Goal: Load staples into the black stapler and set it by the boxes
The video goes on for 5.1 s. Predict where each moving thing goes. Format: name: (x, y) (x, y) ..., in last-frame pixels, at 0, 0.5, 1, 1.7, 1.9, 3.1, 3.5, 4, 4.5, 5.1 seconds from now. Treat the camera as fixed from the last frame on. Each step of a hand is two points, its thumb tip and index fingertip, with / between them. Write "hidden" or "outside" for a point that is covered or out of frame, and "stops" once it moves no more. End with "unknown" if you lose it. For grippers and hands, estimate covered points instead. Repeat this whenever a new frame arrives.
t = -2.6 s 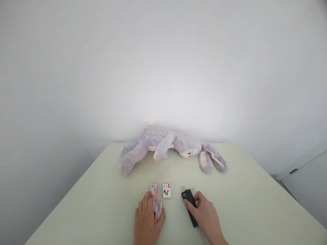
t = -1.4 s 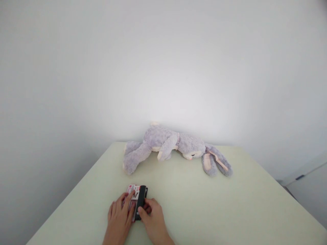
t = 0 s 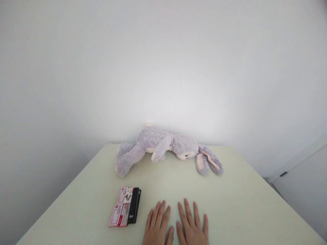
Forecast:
black stapler: (134, 205) (134, 205) (134, 205) (134, 205) (134, 205) (169, 202) (170, 199) (177, 201) stops
red and white staple box: (124, 215) (124, 215) (124, 215) (124, 215) (124, 215) (124, 215) (124, 215) (126, 214) (167, 230) (183, 226)
right hand: (180, 222)/(179, 204) (180, 221)/(179, 204) (180, 222)/(179, 204) (180, 222)/(179, 204) (179, 222)/(178, 204) (172, 209)/(163, 196) (170, 192)/(169, 188) (209, 206)/(204, 201) (175, 227)/(175, 237) (192, 221)/(190, 222)

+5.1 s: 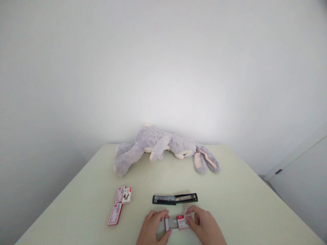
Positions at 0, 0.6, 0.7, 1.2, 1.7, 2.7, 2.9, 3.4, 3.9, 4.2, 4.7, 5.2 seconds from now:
black stapler: (175, 199) (175, 199) (175, 199) (175, 199) (176, 201) (181, 213) (182, 213) (169, 216) (177, 203) (179, 215) (171, 217) (171, 217)
red and white staple box: (180, 222) (172, 224) (173, 224) (179, 224) (176, 234) (176, 234) (176, 234) (176, 234) (174, 223) (158, 224) (166, 223) (163, 225)
pink-bordered staple box: (115, 214) (115, 214) (115, 214) (115, 214) (115, 214) (115, 214) (115, 214) (115, 214) (115, 214) (115, 214) (115, 214) (120, 223)
left hand: (165, 232)/(169, 214) (165, 235)/(169, 216) (165, 235)/(169, 216) (171, 223)/(172, 217) (163, 211)/(163, 203) (169, 227)/(167, 216) (168, 226)/(167, 215) (167, 226)/(165, 214) (174, 239)/(184, 229) (161, 228)/(164, 213) (162, 213)/(166, 205) (124, 225)/(121, 208)
right hand: (189, 218)/(187, 219) (179, 220)/(175, 223) (183, 221)/(181, 223) (191, 232)/(184, 220) (178, 223)/(172, 220) (178, 229)/(175, 222) (195, 216)/(192, 212) (178, 222)/(174, 217) (182, 209)/(182, 206) (177, 214)/(178, 211) (170, 216)/(170, 211) (171, 218)/(171, 212)

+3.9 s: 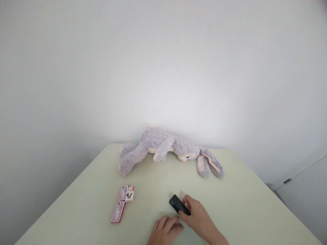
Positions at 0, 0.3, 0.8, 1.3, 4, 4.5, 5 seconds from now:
black stapler: (179, 206) (181, 218) (173, 219) (173, 219) (175, 220) (175, 220) (183, 220)
red and white staple box: (176, 225) (161, 225) (168, 225) (165, 226) hidden hidden hidden
pink-bordered staple box: (118, 212) (118, 212) (118, 212) (123, 221) hidden hidden hidden
pink-bordered staple box: (123, 193) (123, 193) (123, 193) (123, 193) (123, 193) (123, 193) (176, 226)
small white box with black picture: (130, 194) (130, 194) (130, 194) (130, 194) (133, 193) (166, 206) (174, 205)
left hand: (175, 242)/(186, 233) (163, 229)/(166, 215) (164, 214)/(168, 206) (126, 223)/(124, 207) (134, 190)/(132, 188) (165, 203)/(166, 202) (173, 215)/(175, 212)
right hand: (184, 212)/(184, 209) (179, 217)/(180, 214) (172, 218)/(172, 213) (173, 220)/(173, 214) (171, 231)/(180, 209) unknown

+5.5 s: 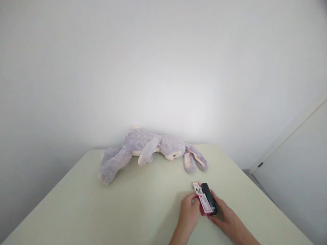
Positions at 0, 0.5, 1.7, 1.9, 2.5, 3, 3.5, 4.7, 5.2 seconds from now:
left hand: (197, 200)/(199, 195) (147, 227)/(148, 210) stops

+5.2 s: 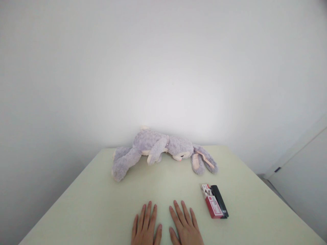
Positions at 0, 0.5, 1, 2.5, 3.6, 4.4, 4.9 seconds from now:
black stapler: (219, 201) (219, 201) (219, 201) (182, 216) (183, 217) (168, 213) (177, 214)
red and white staple box: hidden hidden hidden hidden (155, 226) (167, 239) (165, 237)
pink-bordered staple box: (215, 206) (215, 206) (215, 206) (149, 220) (141, 196) stops
left hand: (157, 225)/(156, 208) (157, 226)/(157, 207) (168, 222)/(172, 214) (151, 220)/(149, 207) (156, 225)/(158, 207) outside/(167, 219) outside/(161, 233)
right hand: (174, 226)/(170, 208) (173, 228)/(170, 208) (182, 221)/(176, 212) (181, 214)/(183, 217) (185, 225)/(183, 211) (167, 208)/(170, 207) (196, 217)/(192, 224)

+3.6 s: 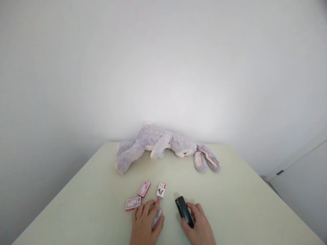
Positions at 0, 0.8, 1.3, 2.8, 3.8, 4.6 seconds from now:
black stapler: (184, 212) (169, 207) (178, 208) (178, 208) (177, 207) (170, 207)
red and white staple box: (157, 218) (168, 231) (166, 229) (163, 228) (169, 226) hidden
left hand: (158, 218)/(160, 200) (169, 239)/(168, 212) (157, 240)/(162, 225) (161, 236)/(162, 222) (167, 238)/(165, 214) unknown
right hand: (186, 219)/(185, 206) (170, 202)/(172, 201) (197, 212)/(192, 219) (170, 230)/(166, 228) (188, 208)/(188, 203) (171, 214)/(174, 208)

